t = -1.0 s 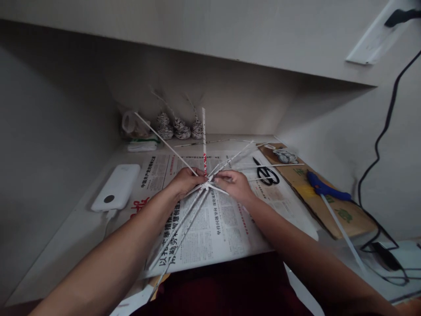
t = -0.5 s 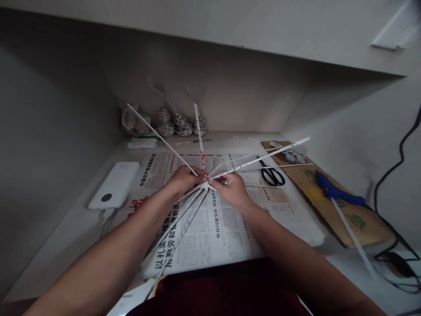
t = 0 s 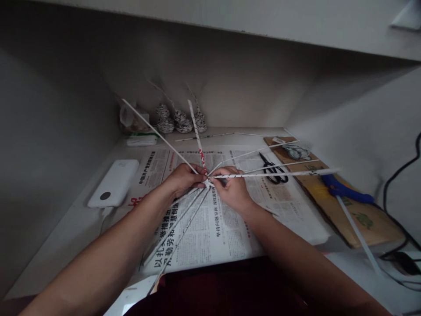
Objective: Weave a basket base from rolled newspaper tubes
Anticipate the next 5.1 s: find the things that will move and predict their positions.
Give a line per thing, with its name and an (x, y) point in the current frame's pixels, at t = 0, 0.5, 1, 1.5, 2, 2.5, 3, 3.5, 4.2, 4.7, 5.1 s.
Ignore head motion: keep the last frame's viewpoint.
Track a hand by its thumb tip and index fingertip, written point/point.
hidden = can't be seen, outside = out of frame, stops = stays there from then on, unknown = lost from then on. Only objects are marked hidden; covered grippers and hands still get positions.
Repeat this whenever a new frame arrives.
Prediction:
right hand: (213, 178)/(212, 178) (212, 178)/(213, 178) (215, 180)/(214, 181) (215, 175)/(216, 177) (226, 161)/(230, 160) (230, 161)/(234, 159) (221, 175)/(218, 168) (215, 181)/(215, 185) (217, 184)/(209, 182) (218, 185)/(210, 185) (221, 185)/(211, 185)

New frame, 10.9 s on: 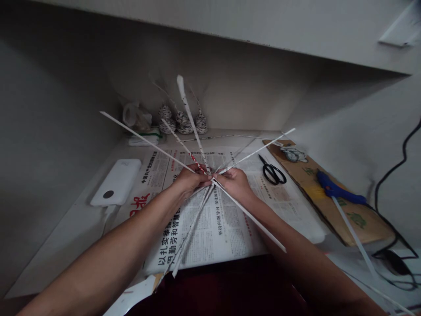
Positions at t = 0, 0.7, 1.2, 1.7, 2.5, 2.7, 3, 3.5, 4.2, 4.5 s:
star-shaped woven base of rolled newspaper tubes: (213, 180) (214, 181) (213, 181) (212, 182) (209, 176) (208, 170) (206, 167) (228, 158) (222, 164) (224, 167)
left hand: (216, 179)/(210, 170) (217, 180)/(215, 173) (213, 180)/(214, 175) (213, 180)/(213, 174) (215, 170)/(207, 166) (212, 166)/(201, 162) (205, 159)/(201, 159) (216, 168)/(216, 160) (220, 163)/(217, 161) (222, 167)/(219, 165)
right hand: (214, 175)/(214, 176) (220, 168)/(225, 179) (228, 162)/(221, 166) (219, 181)/(215, 180) (213, 181)/(212, 179) (207, 171)/(205, 170) (210, 161)/(211, 167) (229, 152)/(231, 161) (224, 159)/(230, 164) (224, 162)/(230, 166)

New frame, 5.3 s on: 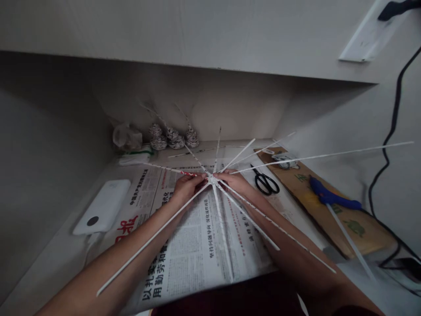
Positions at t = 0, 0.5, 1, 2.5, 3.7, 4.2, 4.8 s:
star-shaped woven base of rolled newspaper tubes: (212, 179) (212, 179) (210, 186) (206, 185) (205, 185) (206, 186) (205, 188)
left hand: (208, 175)/(204, 176) (208, 178)/(201, 177) (207, 183)/(206, 179) (209, 180)/(200, 177) (209, 179)/(201, 179) (210, 184)/(206, 178) (205, 185)/(205, 181)

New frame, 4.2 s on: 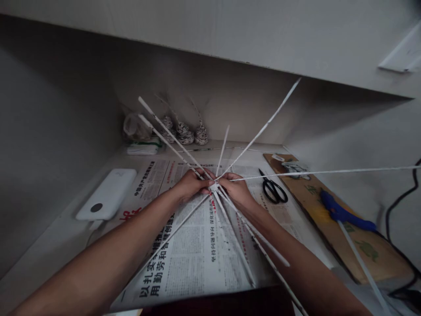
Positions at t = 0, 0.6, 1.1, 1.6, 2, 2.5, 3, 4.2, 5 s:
star-shaped woven base of rolled newspaper tubes: (214, 186) (212, 188) (211, 191) (211, 191) (212, 191) (215, 192) (213, 195) (213, 194) (210, 187)
left hand: (219, 184)/(214, 178) (213, 185)/(213, 181) (213, 187)/(214, 183) (216, 186)/(207, 184) (219, 185)/(209, 183) (221, 188)/(211, 183) (221, 191)/(211, 187) (220, 192)/(212, 190) (215, 182)/(213, 183)
right hand: (217, 179)/(219, 181) (223, 166)/(218, 182) (216, 190)/(216, 187) (215, 192)/(214, 187) (216, 192)/(213, 184) (216, 188)/(216, 182) (216, 193)/(216, 182) (217, 182)/(219, 181) (214, 185)/(216, 185)

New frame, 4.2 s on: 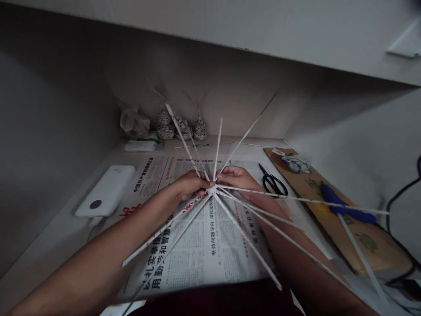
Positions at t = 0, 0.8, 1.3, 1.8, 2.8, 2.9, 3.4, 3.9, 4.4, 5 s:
star-shaped woven base of rolled newspaper tubes: (212, 190) (209, 182) (210, 182) (211, 180) (211, 179) (211, 179) (211, 179) (211, 182) stops
left hand: (220, 187)/(211, 185) (214, 178)/(212, 178) (217, 176)/(213, 181) (218, 174)/(213, 178) (212, 174)/(208, 172) (213, 174)/(208, 172) (214, 172)/(209, 173) (219, 175)/(210, 175) (216, 174)/(209, 173) (217, 177)/(208, 177)

